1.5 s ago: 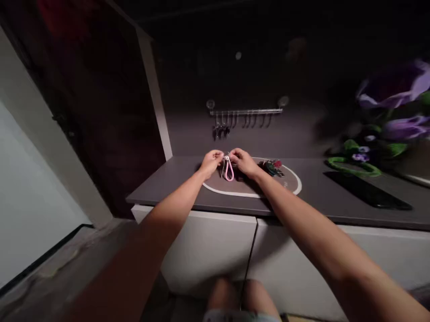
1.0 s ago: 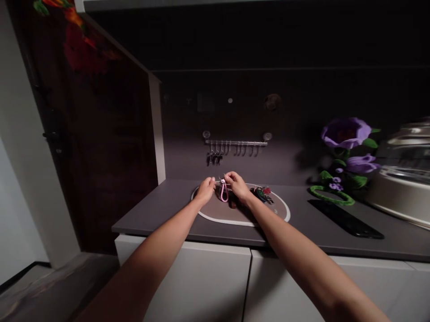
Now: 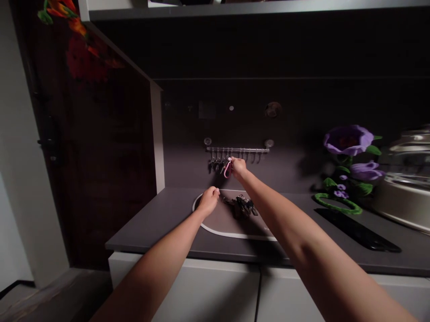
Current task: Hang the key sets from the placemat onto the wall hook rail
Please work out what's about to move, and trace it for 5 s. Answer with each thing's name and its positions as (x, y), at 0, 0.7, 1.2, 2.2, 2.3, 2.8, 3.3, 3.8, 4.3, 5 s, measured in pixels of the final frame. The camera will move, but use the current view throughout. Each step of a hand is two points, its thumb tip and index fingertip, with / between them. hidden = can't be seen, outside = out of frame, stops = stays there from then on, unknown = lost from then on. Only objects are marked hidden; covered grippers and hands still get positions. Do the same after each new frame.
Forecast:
left hand: (217, 189)/(219, 195) (217, 190)/(219, 195) (217, 189)/(218, 195) (221, 198)/(221, 196) (223, 200)/(222, 198) (225, 202)/(223, 201) (223, 197)/(223, 198) (222, 193)/(221, 192) (225, 190)/(225, 190) (227, 190)/(227, 189)
right hand: (231, 158)/(231, 159) (230, 158)/(229, 159) (228, 160)/(228, 163) (232, 182)/(232, 180) (233, 186)/(232, 184) (234, 195)/(230, 193) (233, 196)/(230, 195) (230, 197)/(228, 196) (228, 194)/(228, 193) (230, 191)/(231, 192)

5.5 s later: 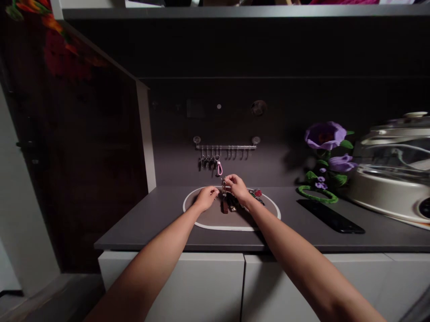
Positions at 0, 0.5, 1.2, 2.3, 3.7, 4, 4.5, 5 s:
small set of silver keys: (224, 186) (225, 169) (220, 161) (222, 165) stops
left hand: (219, 191)/(220, 194) (218, 191)/(219, 194) (217, 191)/(218, 194) (217, 192)/(218, 195) (224, 194)/(225, 193) (236, 202)/(235, 204) (235, 212)/(234, 210) (228, 196)/(228, 201)
right hand: (224, 178)/(227, 180) (224, 162)/(226, 163) (223, 157)/(222, 154) (223, 159)/(222, 158) (230, 180)/(231, 179) (237, 194)/(234, 192) (241, 199)/(237, 198) (239, 199)/(236, 199)

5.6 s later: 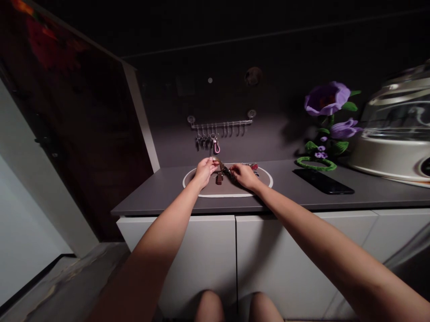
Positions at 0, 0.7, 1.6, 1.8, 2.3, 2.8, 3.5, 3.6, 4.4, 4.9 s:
key set with tan braided strap: (220, 165) (215, 157) (220, 162) (220, 164) (224, 166) (226, 167) (226, 164) (226, 160) (219, 142) (221, 144)
left hand: (212, 158)/(215, 160) (205, 154)/(207, 155) (201, 159)/(202, 159) (203, 163)/(204, 162) (217, 162)/(219, 160) (225, 164)/(225, 165) (221, 161)/(221, 159) (219, 161)/(219, 159) (213, 161)/(216, 164) (213, 162)/(216, 165)
right hand: (232, 171)/(229, 172) (226, 168)/(225, 168) (229, 162)/(227, 165) (230, 159)/(228, 163) (230, 158)/(229, 162) (229, 160)/(228, 162) (229, 158)/(230, 160) (229, 154)/(230, 155) (226, 134)/(225, 132) (225, 137)/(225, 135)

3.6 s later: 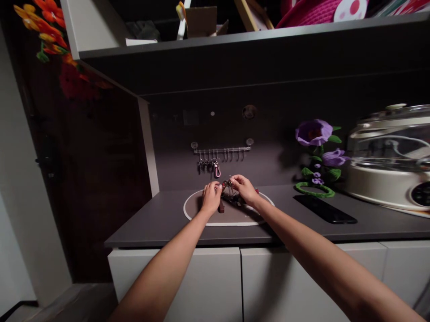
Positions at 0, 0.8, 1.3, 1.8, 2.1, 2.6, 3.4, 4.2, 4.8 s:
key set with tan braided strap: (227, 186) (220, 167) (221, 169) stops
left hand: (220, 186)/(220, 184) (214, 186)/(217, 189) (214, 187)/(217, 190) (213, 187)/(215, 189) (213, 189)/(215, 189) (217, 186)/(217, 185) (221, 197)/(220, 196) (218, 189)/(220, 191) (221, 184)/(221, 185)
right hand: (230, 180)/(231, 181) (226, 159)/(225, 158) (225, 162)/(225, 161) (225, 162)/(227, 163) (228, 166)/(228, 164) (229, 177)/(228, 176) (231, 193)/(228, 193) (229, 193)/(227, 192) (228, 188)/(226, 188)

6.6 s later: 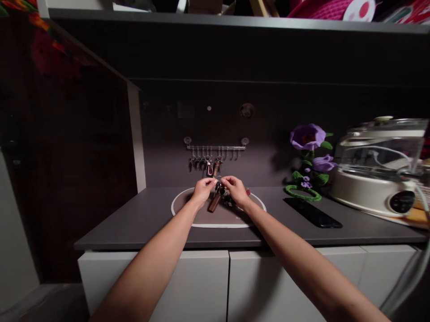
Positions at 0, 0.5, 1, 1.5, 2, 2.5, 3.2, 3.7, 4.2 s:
key set with brown leather fob: (216, 198) (219, 188) (223, 170) stops
left hand: (218, 181)/(218, 180) (216, 178)/(215, 178) (216, 183)/(217, 187) (215, 185)/(216, 188) (214, 185)/(215, 189) (216, 188)/(217, 190) (224, 190)/(224, 190) (228, 194)/(225, 196) (224, 194)/(225, 196)
right hand: (222, 179)/(221, 181) (222, 172)/(223, 176) (226, 154)/(226, 158) (224, 153)/(225, 158) (223, 156)/(225, 161) (224, 163)/(224, 160) (232, 181)/(231, 178) (233, 187)/(229, 184) (234, 187)/(229, 185)

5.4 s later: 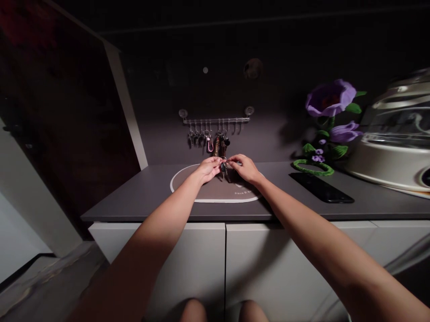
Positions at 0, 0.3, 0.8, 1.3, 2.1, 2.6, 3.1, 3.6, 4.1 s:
key set with green tag: (224, 170) (225, 170) (226, 169) (231, 168) (232, 137) (230, 140) stops
left hand: (220, 160)/(221, 160) (221, 160)/(221, 158) (225, 159)/(224, 159) (224, 158)/(226, 160) (222, 160)/(225, 164) (223, 160)/(226, 164) (224, 161)/(226, 164) (229, 164)/(231, 165) (237, 169)/(235, 167)
right hand: (230, 162)/(227, 162) (228, 162)/(226, 161) (229, 160)/(228, 161) (232, 154)/(233, 157) (235, 127)/(235, 128) (232, 129)/(234, 130) unknown

